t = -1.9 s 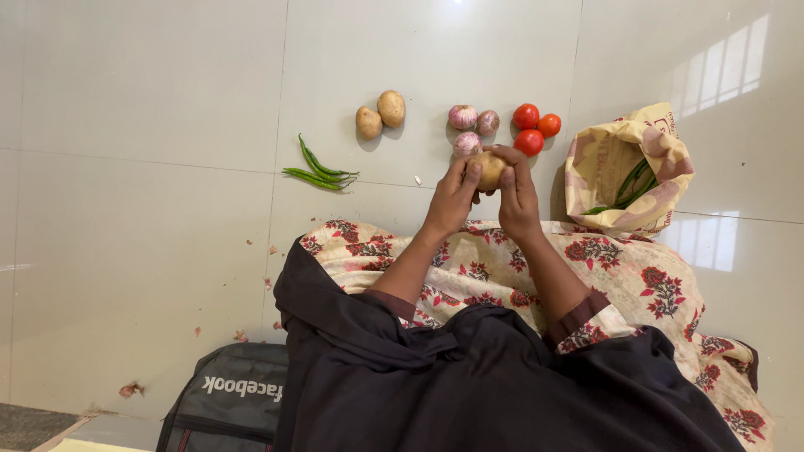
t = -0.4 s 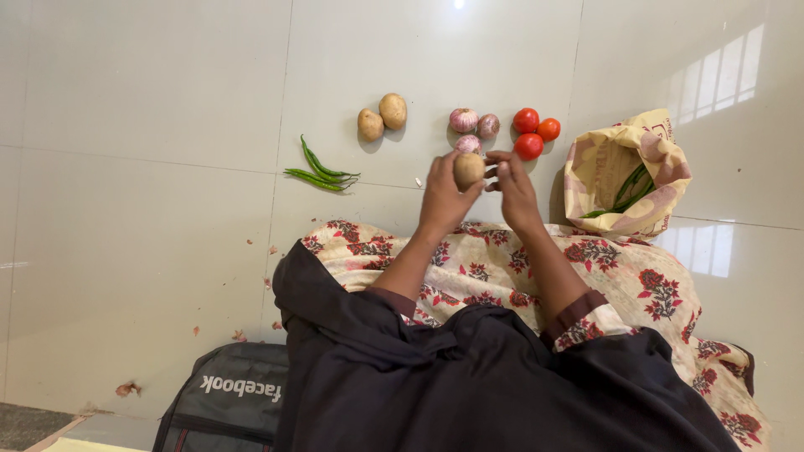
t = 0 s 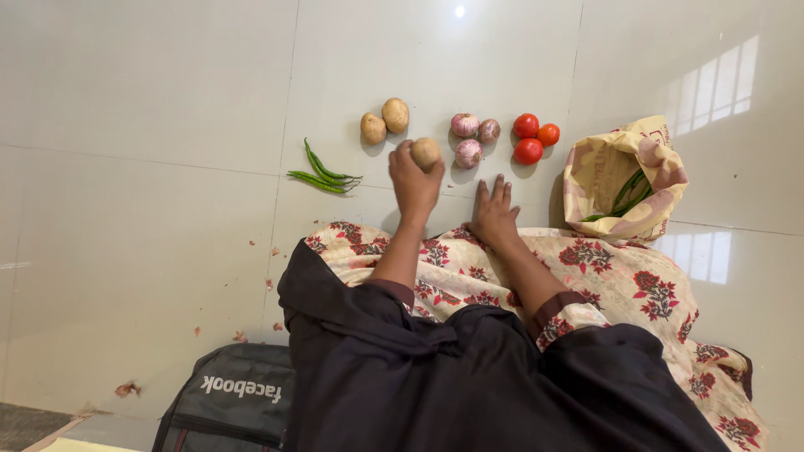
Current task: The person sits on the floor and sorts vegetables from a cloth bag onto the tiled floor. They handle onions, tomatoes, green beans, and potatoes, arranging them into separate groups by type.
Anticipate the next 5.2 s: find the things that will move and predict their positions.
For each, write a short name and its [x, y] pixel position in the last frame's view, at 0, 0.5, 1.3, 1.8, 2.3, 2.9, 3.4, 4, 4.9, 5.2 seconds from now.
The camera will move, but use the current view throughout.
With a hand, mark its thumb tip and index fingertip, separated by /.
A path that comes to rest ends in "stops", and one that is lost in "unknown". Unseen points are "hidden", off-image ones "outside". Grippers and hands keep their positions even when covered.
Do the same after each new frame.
brown potato: [425, 153] [392, 141] [395, 141] [389, 150] stops
left hand: [442, 162]/[411, 142] [400, 154]/[380, 132] [396, 156]/[385, 124] [466, 157]/[462, 133] [471, 165]/[469, 131] [464, 210]/[450, 180] [487, 261]/[483, 236] [492, 258]/[487, 234] stops
right hand: [463, 227]/[484, 180] [463, 230]/[484, 179] [463, 228]/[483, 176] [462, 220]/[479, 177] [470, 213]/[478, 190] [596, 187]/[622, 171] [600, 191]/[618, 189] [600, 186]/[611, 182] [615, 176]/[615, 176] [609, 185]/[611, 183]

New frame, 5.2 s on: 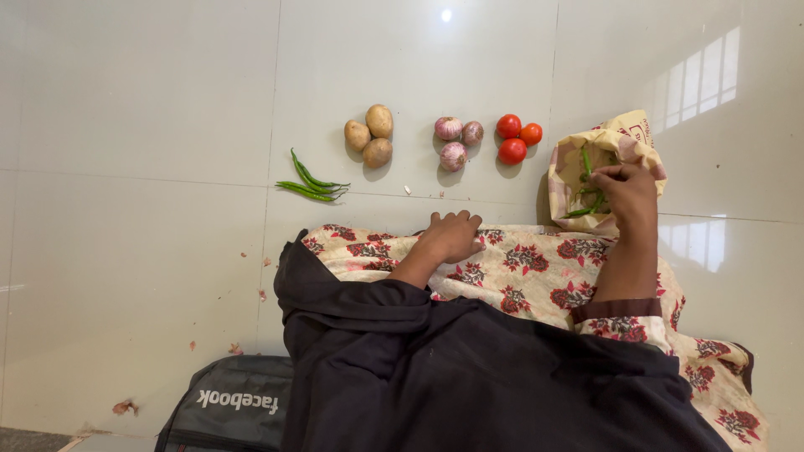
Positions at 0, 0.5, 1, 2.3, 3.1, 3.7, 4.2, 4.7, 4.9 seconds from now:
pair of long green chilies: [588, 164] [537, 150] [463, 173] [494, 164] [494, 170] [496, 177] [485, 179] [477, 179] [476, 178]
left hand: [482, 248]/[475, 228] [498, 213]/[496, 212] [466, 179]/[477, 177] [482, 197]/[479, 199] [474, 200]/[473, 211] [469, 202]/[469, 211] [460, 195]/[460, 203] [450, 193]/[451, 203] [450, 192]/[450, 202]
right hand: [595, 176]/[596, 173] [551, 175]/[553, 167] [483, 201]/[482, 194] [488, 190]/[488, 189] [475, 194]/[472, 190] [473, 193]/[471, 189] [483, 180]/[483, 174] [491, 175]/[490, 171] [496, 173]/[493, 168]

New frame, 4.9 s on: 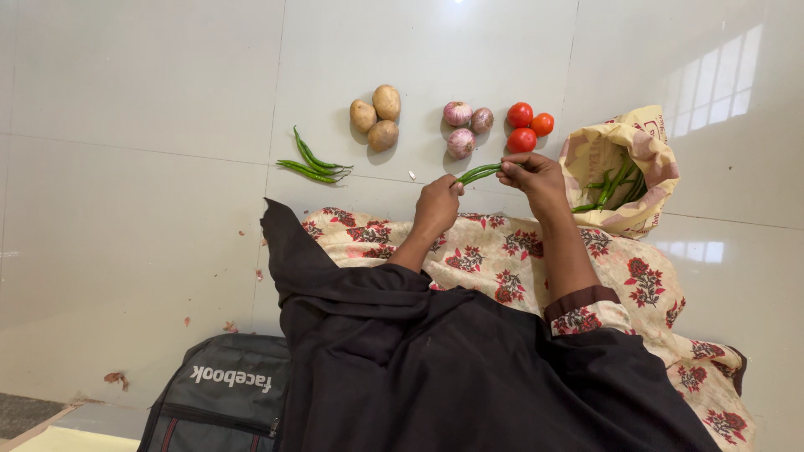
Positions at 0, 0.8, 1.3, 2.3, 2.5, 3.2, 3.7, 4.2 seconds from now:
pair of long green chilies: [487, 169] [482, 157] [507, 170] [511, 173] [513, 174] [500, 168] [496, 167] [494, 166]
left hand: [459, 182]/[459, 193] [460, 177]/[462, 185] [478, 190]/[478, 201] [476, 191]/[476, 197] [476, 190]/[475, 197] [469, 181]/[469, 191] [466, 179]/[465, 189] [464, 179]/[463, 188]
right hand: [508, 165]/[505, 160] [522, 165]/[521, 163] [490, 181]/[487, 175] [480, 186]/[479, 184] [484, 184]/[484, 179] [504, 167]/[506, 161] [512, 163]/[513, 157] [519, 159]/[518, 153]

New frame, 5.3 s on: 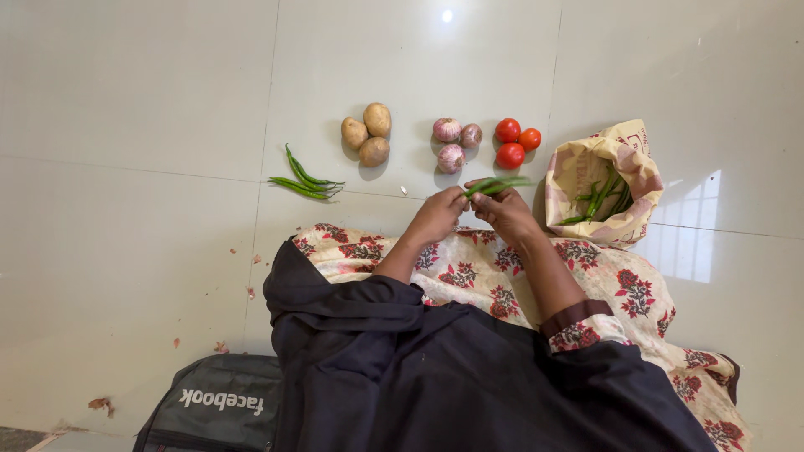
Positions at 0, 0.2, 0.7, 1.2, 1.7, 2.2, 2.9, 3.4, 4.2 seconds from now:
pair of long green chilies: [498, 185] [506, 188] [492, 185] [487, 181] [485, 176] [408, 127] [291, 177] [294, 177] [310, 173]
left hand: [466, 198]/[464, 207] [469, 202]/[465, 209] [463, 195]/[460, 204] [458, 192]/[456, 198] [453, 188]/[450, 193] [402, 161]/[412, 169] [309, 190]/[318, 187] [314, 186]/[321, 189] [381, 155]/[380, 154]
right hand: [475, 195]/[468, 189] [473, 194]/[472, 193] [492, 182]/[492, 178] [508, 176]/[507, 171] [524, 170]/[523, 167] [545, 165]/[546, 164] [549, 167]/[548, 169] [552, 165]/[549, 168] [601, 190]/[598, 187]

